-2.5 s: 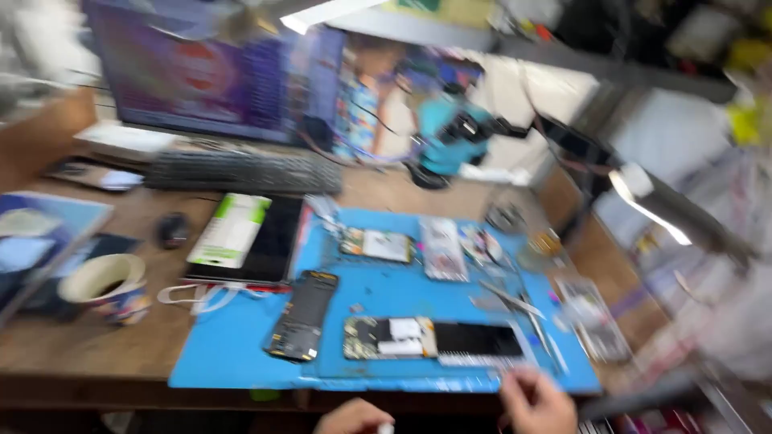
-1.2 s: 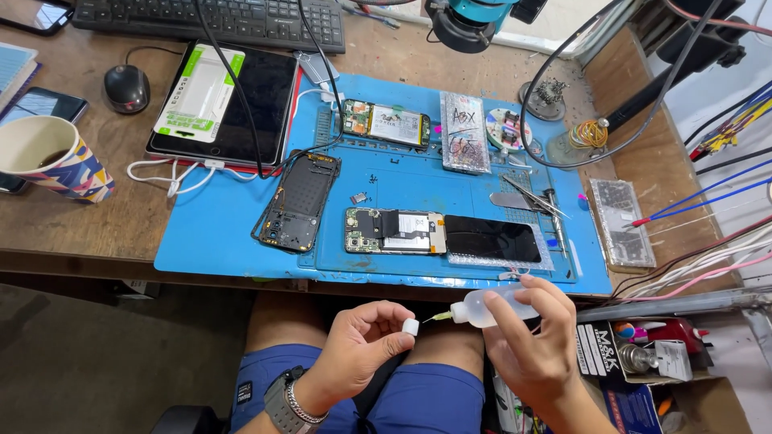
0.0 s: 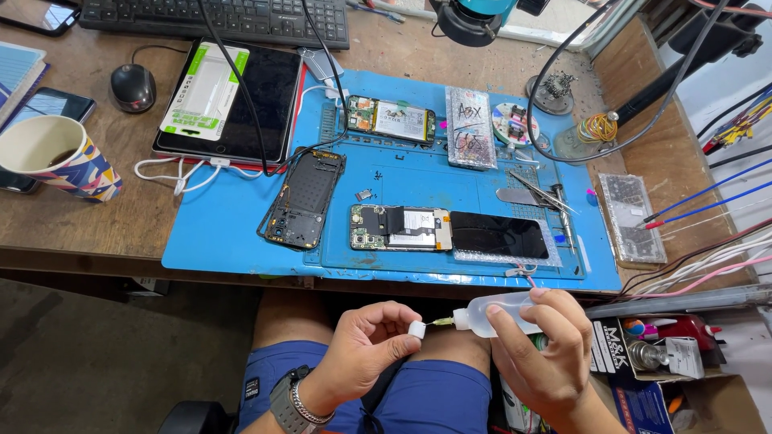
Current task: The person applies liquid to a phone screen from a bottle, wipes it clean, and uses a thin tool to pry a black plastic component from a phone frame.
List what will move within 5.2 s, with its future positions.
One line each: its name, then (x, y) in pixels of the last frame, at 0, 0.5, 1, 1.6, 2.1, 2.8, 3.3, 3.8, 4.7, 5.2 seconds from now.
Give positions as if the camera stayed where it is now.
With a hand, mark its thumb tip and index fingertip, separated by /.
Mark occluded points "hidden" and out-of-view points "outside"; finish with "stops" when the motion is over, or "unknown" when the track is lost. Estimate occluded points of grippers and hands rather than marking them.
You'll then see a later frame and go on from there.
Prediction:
clear squeeze bottle with needle tip: (499, 313) (494, 315) (494, 313) (498, 314) (496, 314) (500, 312) (627, 210) (611, 218) stops
small white cleaning sponge: (416, 329) (417, 329) (417, 328) (414, 327) (417, 330) (416, 327) (403, 329) (427, 315) (549, 242) (530, 242)
left hand: (422, 341)/(423, 322) (422, 341)/(423, 321) (421, 340)/(423, 322) (419, 339)/(419, 320) (422, 342)/(422, 324) (421, 338)/(421, 320) (408, 339)/(405, 323) (429, 325)/(431, 309) (473, 256)/(473, 201) (469, 252)/(469, 202)
right hand: (496, 316)/(493, 308) (488, 317)/(489, 312) (485, 317)/(488, 310) (488, 320)/(492, 312) (492, 313)/(490, 311) (501, 313)/(495, 307) (612, 209)/(633, 208) (561, 271)/(573, 248) (554, 247)/(550, 236) (535, 245)/(529, 240)

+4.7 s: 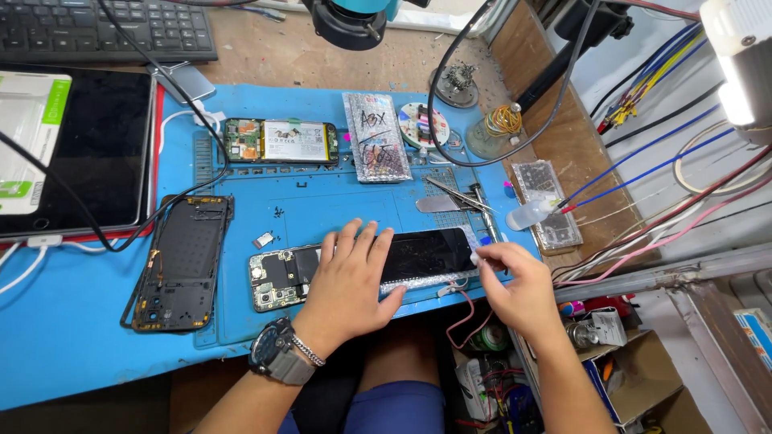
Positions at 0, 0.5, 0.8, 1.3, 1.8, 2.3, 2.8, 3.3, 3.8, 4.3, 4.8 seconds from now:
small white cleaning sponge: (475, 258) (457, 256) (460, 253) (440, 267) (456, 267) (407, 263) (427, 260) (440, 245) (434, 237) (413, 237) (391, 238)
right hand: (481, 262)/(475, 252) (463, 258)/(456, 255) (466, 256)/(461, 251) (445, 270)/(440, 264) (461, 270)/(457, 265) (409, 265)/(406, 262) (432, 261)/(428, 259) (446, 248)/(443, 247) (437, 238)/(435, 237) (398, 242)/(394, 240) (393, 241)/(406, 220)

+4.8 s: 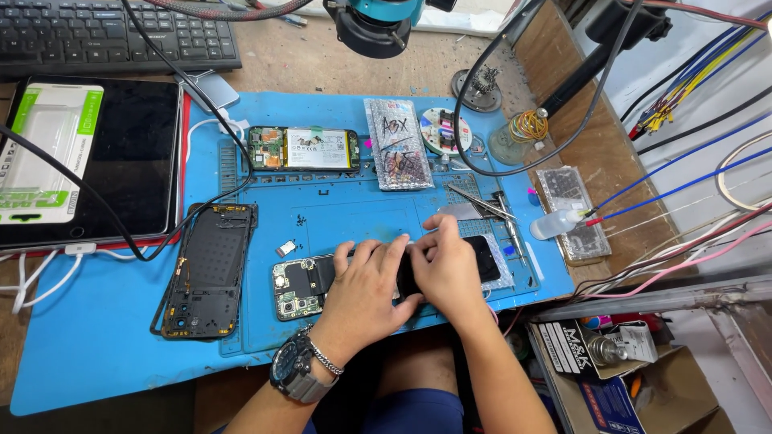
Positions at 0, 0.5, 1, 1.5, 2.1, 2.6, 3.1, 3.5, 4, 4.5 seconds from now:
small white cleaning sponge: (410, 247) hidden hidden hidden (486, 251) (493, 266) (488, 258) (480, 257) (488, 249) (474, 241)
right hand: (412, 251)/(426, 230) (443, 245)/(455, 229) (460, 247)/(474, 229) (471, 251)/(486, 235) (485, 252)/(500, 239) (495, 269)/(506, 258) (491, 260)/(499, 250) (487, 262)/(486, 244) (494, 255)/(494, 237) (477, 239)/(486, 231)

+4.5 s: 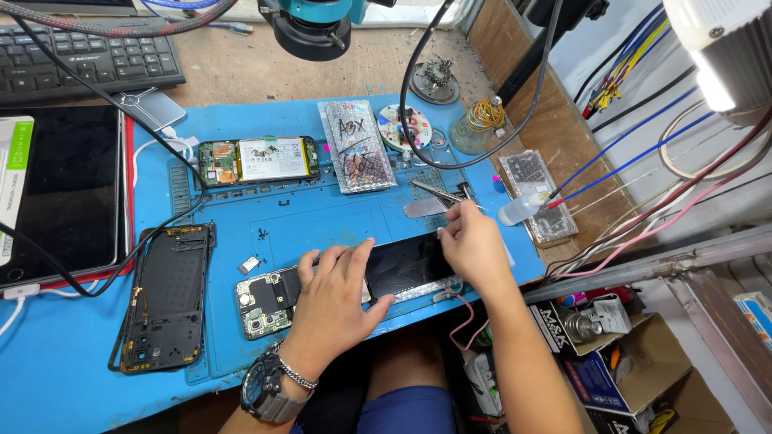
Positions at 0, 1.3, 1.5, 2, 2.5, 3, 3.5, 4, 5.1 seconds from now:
small white cleaning sponge: (440, 234) (413, 254) (383, 282) (384, 287) (387, 288) (396, 288) (375, 277) hidden (421, 260)
right hand: (443, 232)/(451, 223) (415, 258)/(424, 242) (386, 285)/(389, 264) (386, 289)/(392, 275) (390, 292)/(397, 284) (397, 294)/(403, 283) (379, 278)/(386, 272) (382, 287)/(380, 279) (423, 262)/(427, 256)

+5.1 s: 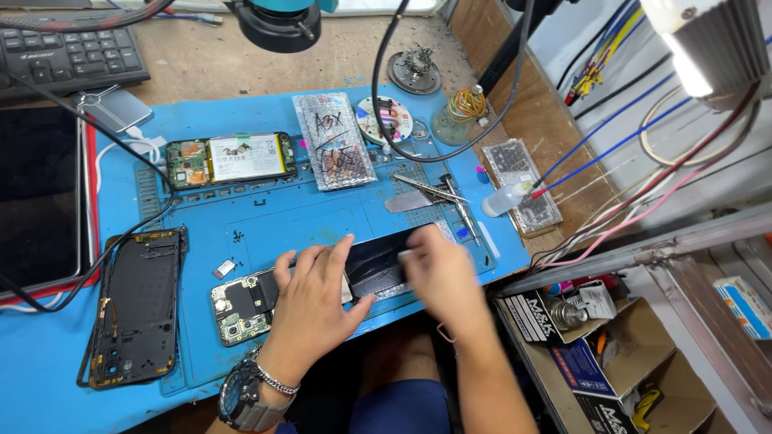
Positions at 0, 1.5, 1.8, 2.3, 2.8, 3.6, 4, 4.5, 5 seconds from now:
small white cleaning sponge: (404, 256) (417, 235) (401, 242) (370, 253) (364, 253) (402, 242) (430, 233) (427, 229) (412, 248)
right hand: (406, 257)/(411, 251) (419, 233)/(430, 233) (371, 253)/(374, 248) (387, 259)/(376, 244) (369, 252)/(368, 254) (405, 243)/(405, 244) (436, 232)/(433, 241) (432, 228)/(429, 234) (419, 250)/(412, 251)

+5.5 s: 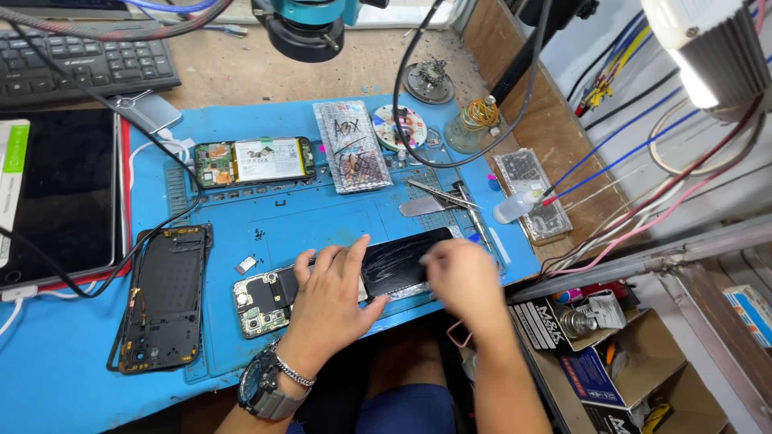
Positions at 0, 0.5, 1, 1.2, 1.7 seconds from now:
small white cleaning sponge: (426, 259) (418, 273) (405, 282) (455, 267) (503, 276)
right hand: (430, 260)/(429, 264) (425, 272)/(421, 275) (410, 281)/(410, 282) (459, 269)/(460, 271) (507, 278)/(505, 283)

